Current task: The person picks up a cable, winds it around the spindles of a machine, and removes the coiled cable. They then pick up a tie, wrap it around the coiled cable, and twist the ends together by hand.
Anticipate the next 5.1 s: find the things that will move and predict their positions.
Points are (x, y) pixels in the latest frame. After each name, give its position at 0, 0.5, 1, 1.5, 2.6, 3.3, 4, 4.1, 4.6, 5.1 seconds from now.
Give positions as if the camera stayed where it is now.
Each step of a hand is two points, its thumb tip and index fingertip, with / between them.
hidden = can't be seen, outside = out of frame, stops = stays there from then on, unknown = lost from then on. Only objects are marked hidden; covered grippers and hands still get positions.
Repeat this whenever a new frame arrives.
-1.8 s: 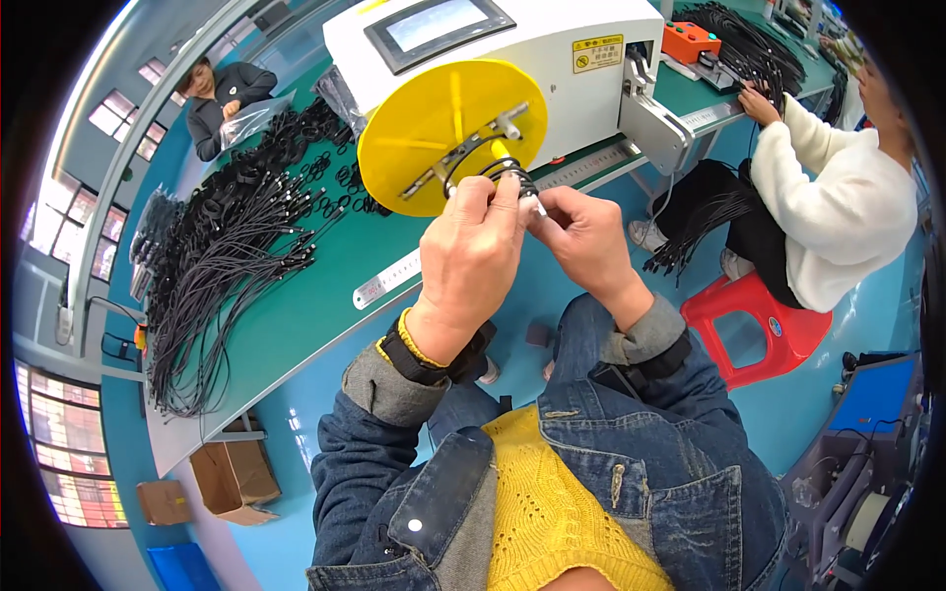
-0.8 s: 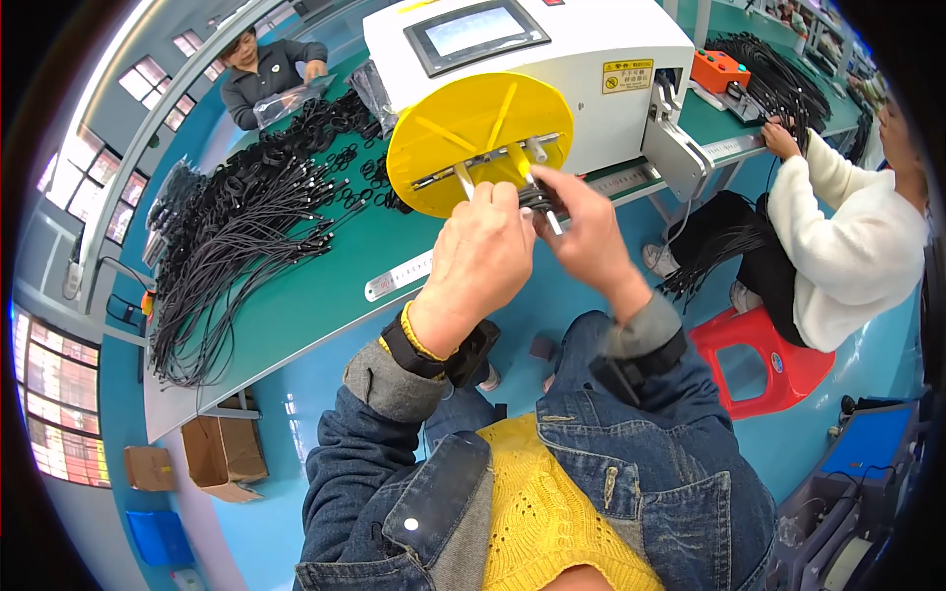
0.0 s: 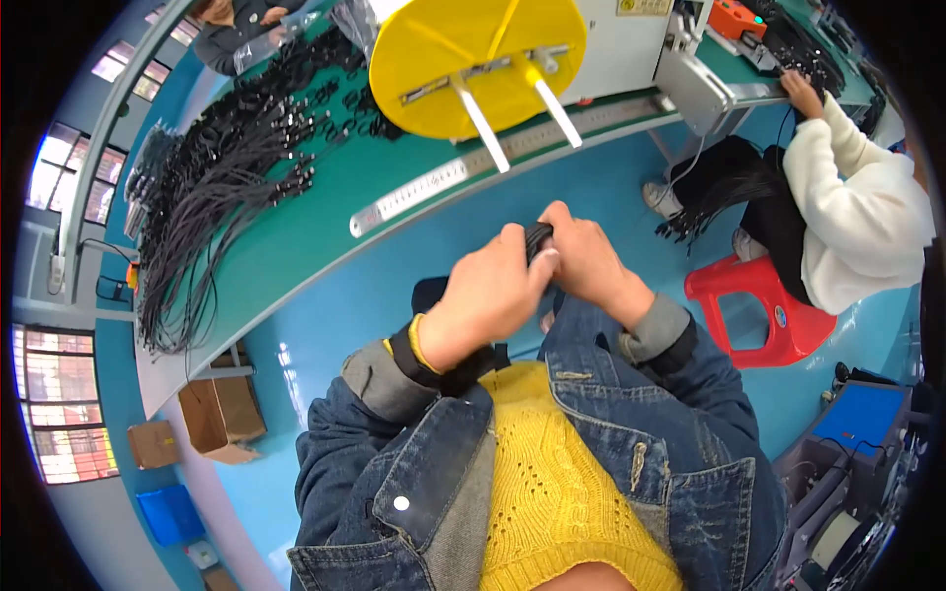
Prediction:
black cable: (537, 238) (474, 312) (480, 316) (476, 305) (333, 281) (382, 272) (444, 298) (418, 289) (432, 290) (354, 256)
black ring tie: hidden hidden hidden hidden hidden (418, 277) (437, 310) (423, 298) hidden hidden
left hand: (537, 251)/(515, 248) (497, 304)/(501, 321) (497, 311)/(497, 330) (490, 318)/(491, 318) (347, 279)/(347, 268) (408, 273)/(404, 262) (456, 325)/(461, 315) (434, 310)/(442, 296) (468, 316)/(465, 303) (370, 271)/(372, 277)
right hand: (545, 243)/(551, 226) (483, 297)/(484, 280) (492, 301)/(493, 299) (486, 296)/(488, 278) (367, 130)/(371, 124) (420, 279)/(418, 287) (453, 307)/(431, 291) (439, 297)/(432, 281) (411, 286)/(440, 270) (476, 305)/(490, 309)

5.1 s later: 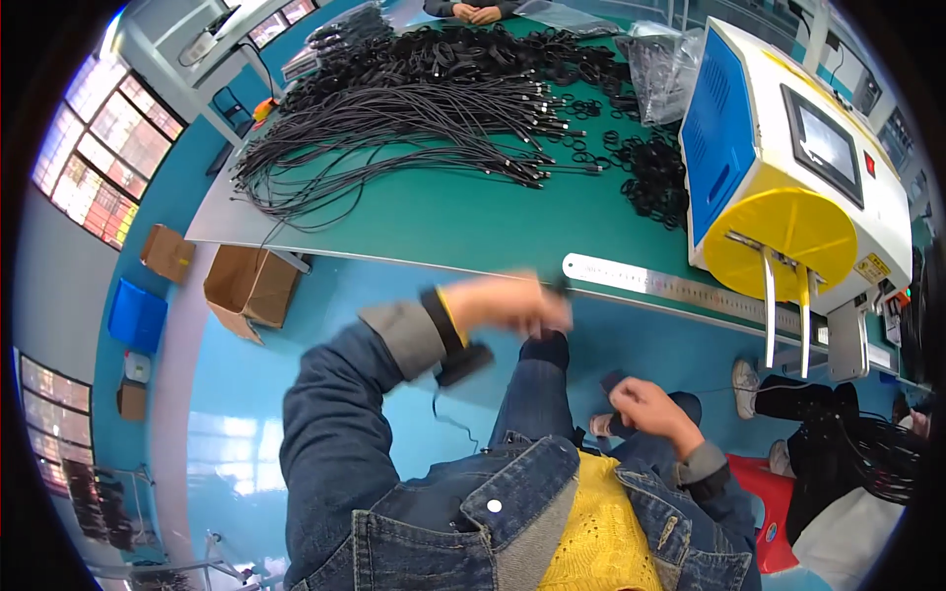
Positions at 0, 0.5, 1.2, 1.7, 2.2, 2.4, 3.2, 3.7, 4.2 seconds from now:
black cable: hidden hidden (646, 333) (786, 349) (775, 265) (772, 257) (780, 290) (784, 319) (803, 290)
left hand: (562, 314)/(554, 317) (449, 168)/(453, 153) (622, 319)/(634, 305) (760, 340)/(771, 326) (759, 270)/(760, 262) (758, 266)/(760, 255) (748, 299)/(757, 280) (741, 326)/(750, 304) (789, 344)/(812, 328)
right hand: (612, 398)/(615, 406) (632, 406)/(633, 411) (734, 407)/(754, 381) (809, 381)/(823, 367) (785, 309)/(793, 301) (783, 291)/(787, 303) (713, 409)/(710, 414) (720, 404)/(718, 408) (787, 344)/(785, 342)

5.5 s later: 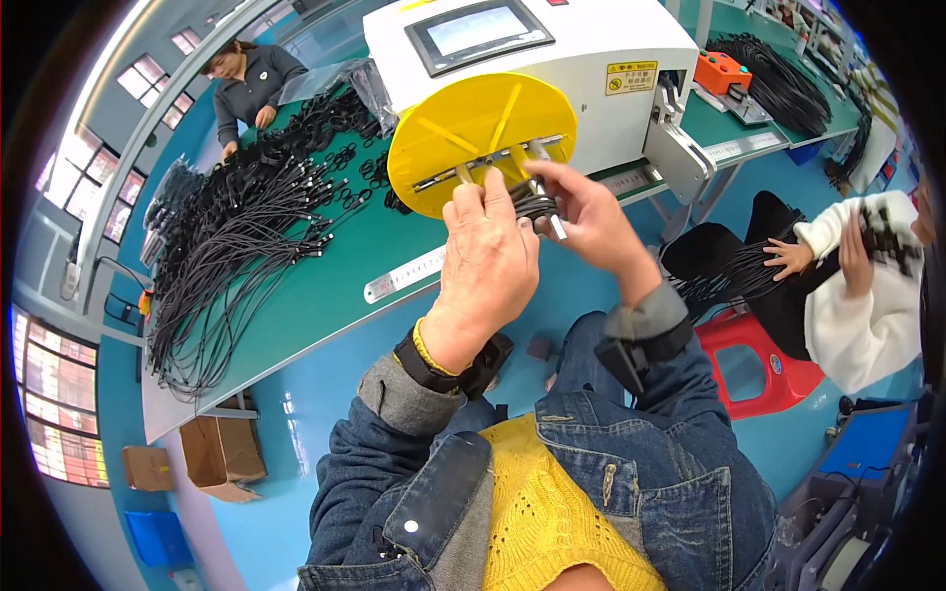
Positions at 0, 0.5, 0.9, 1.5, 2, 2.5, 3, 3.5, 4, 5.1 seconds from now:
black cable: (531, 201) (548, 209) (526, 310) (469, 355) (473, 363) (433, 361) (381, 370) (351, 362) (364, 348) (351, 263)
left hand: (517, 227)/(485, 174) (525, 233)/(512, 223) (520, 328)/(504, 319) (483, 362)/(489, 363) (496, 391)/(490, 394) (450, 379)/(457, 381) (403, 381)/(402, 381) (368, 371)/(369, 366) (382, 360)/(383, 355) (374, 255)/(375, 256)
right hand: (536, 229)/(526, 169) (541, 226)/(554, 193) (532, 307)/(536, 287) (475, 348)/(477, 332) (471, 361)/(467, 353) (443, 360)/(436, 356) (388, 368)/(385, 358) (367, 190)/(376, 185) (361, 200)/(369, 195) (397, 232)/(400, 234)

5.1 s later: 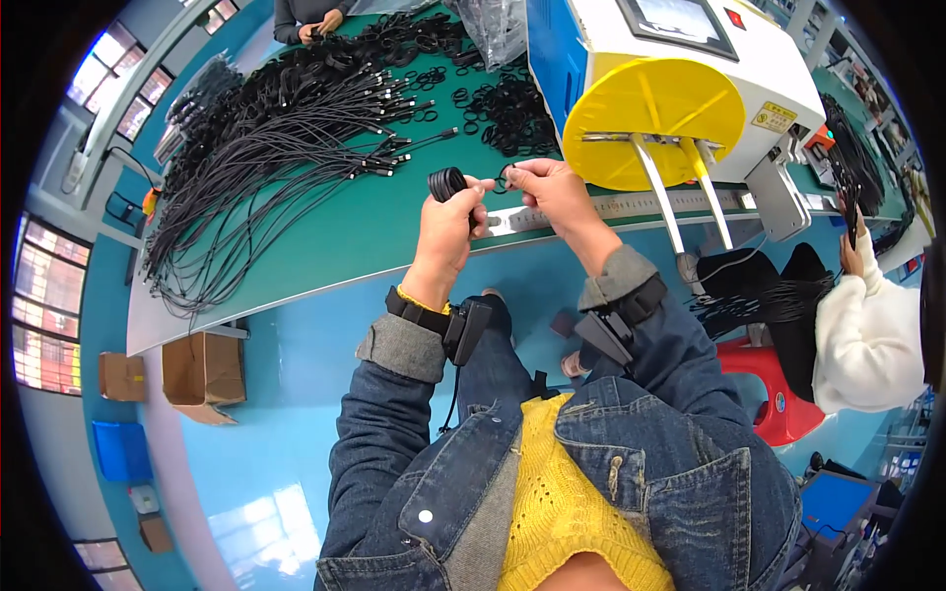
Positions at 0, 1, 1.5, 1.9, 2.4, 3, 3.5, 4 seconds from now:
black cable: (449, 189) (553, 304) (534, 291) (545, 301) (542, 300) (537, 312) (438, 264) hidden
black ring tie: (508, 173) (568, 276) (535, 294) (545, 304) hidden hidden hidden hidden
left hand: (480, 187)/(480, 189) (566, 336)/(565, 331) (551, 318)/(573, 284) (536, 307)/(568, 296) (545, 327)/(559, 322) (562, 341)/(548, 321) (446, 294)/(451, 294) (356, 198)/(344, 187)
right hand: (507, 170)/(505, 173) (582, 308)/(550, 263) (583, 276)/(570, 274) (556, 255)/(560, 281) (543, 267)/(553, 283) (515, 312)/(541, 299) (536, 324)/(548, 322) (546, 338)/(555, 332)

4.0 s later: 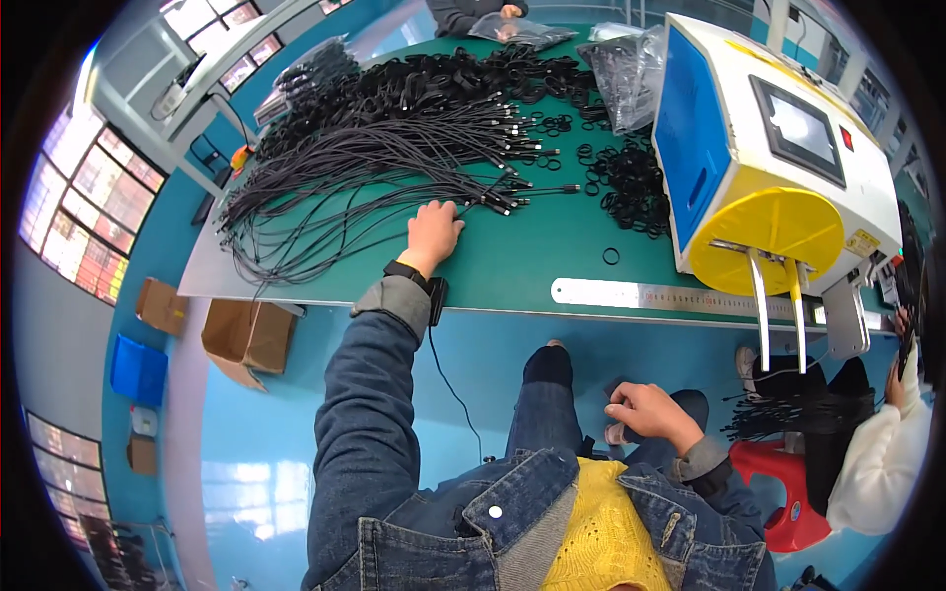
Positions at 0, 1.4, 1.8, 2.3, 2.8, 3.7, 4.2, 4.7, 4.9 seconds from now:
black cable: hidden (746, 253) (755, 268) (758, 278) (772, 314) (771, 307) (772, 318) (777, 320) (777, 324)
left hand: (460, 225)/(450, 211) (742, 270)/(745, 260) (737, 277)/(742, 263) (737, 291)/(747, 272) (728, 335)/(745, 312) (753, 327)/(762, 263) (755, 333)/(771, 273) (761, 333)/(768, 290) (756, 330)/(764, 284)
right hand: (611, 409)/(620, 405) (778, 276)/(782, 276) (774, 336)/(773, 332) (725, 389)/(721, 388) (716, 398)/(711, 400) (762, 339)/(792, 297) (759, 342)/(792, 275) (764, 329)/(789, 308) (767, 328)/(789, 311)

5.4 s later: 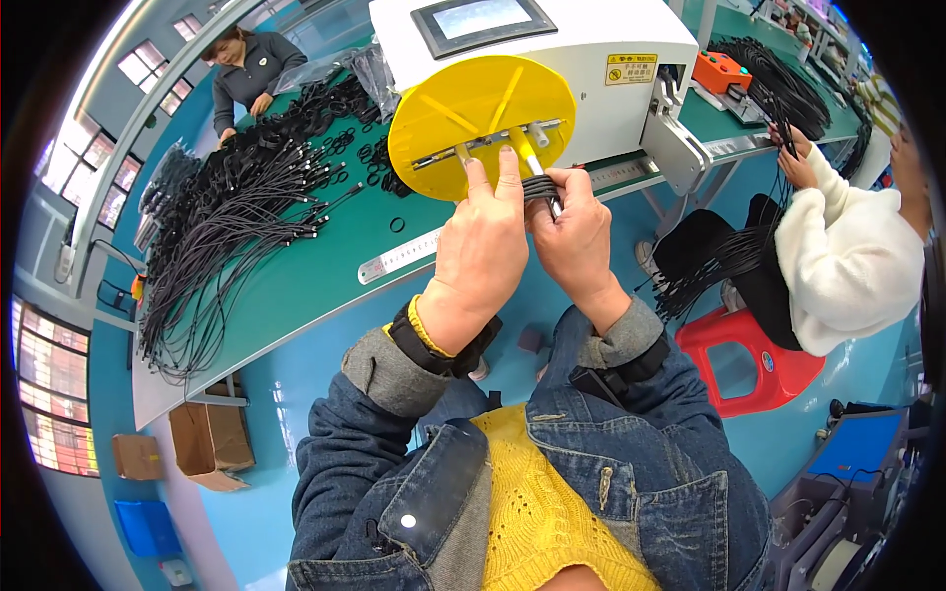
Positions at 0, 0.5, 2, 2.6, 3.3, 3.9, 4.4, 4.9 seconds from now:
black cable: (538, 189) (532, 194) (475, 360) (477, 363) (476, 360) (469, 366) (466, 354) (456, 371)
left hand: (503, 215)/(492, 160) (502, 215)/(488, 171) (499, 373)/(496, 382) (493, 376)/(493, 391) (481, 360)/(489, 371) (455, 371)/(469, 376) (458, 354)/(463, 351) (471, 386)/(474, 379)
right hand: (536, 195)/(549, 178) (534, 197)/(549, 182) (478, 355)/(482, 340) (478, 357)/(475, 342) (489, 345)/(486, 340) (486, 353)/(478, 349) (481, 342)/(477, 335) (459, 358)/(455, 350)

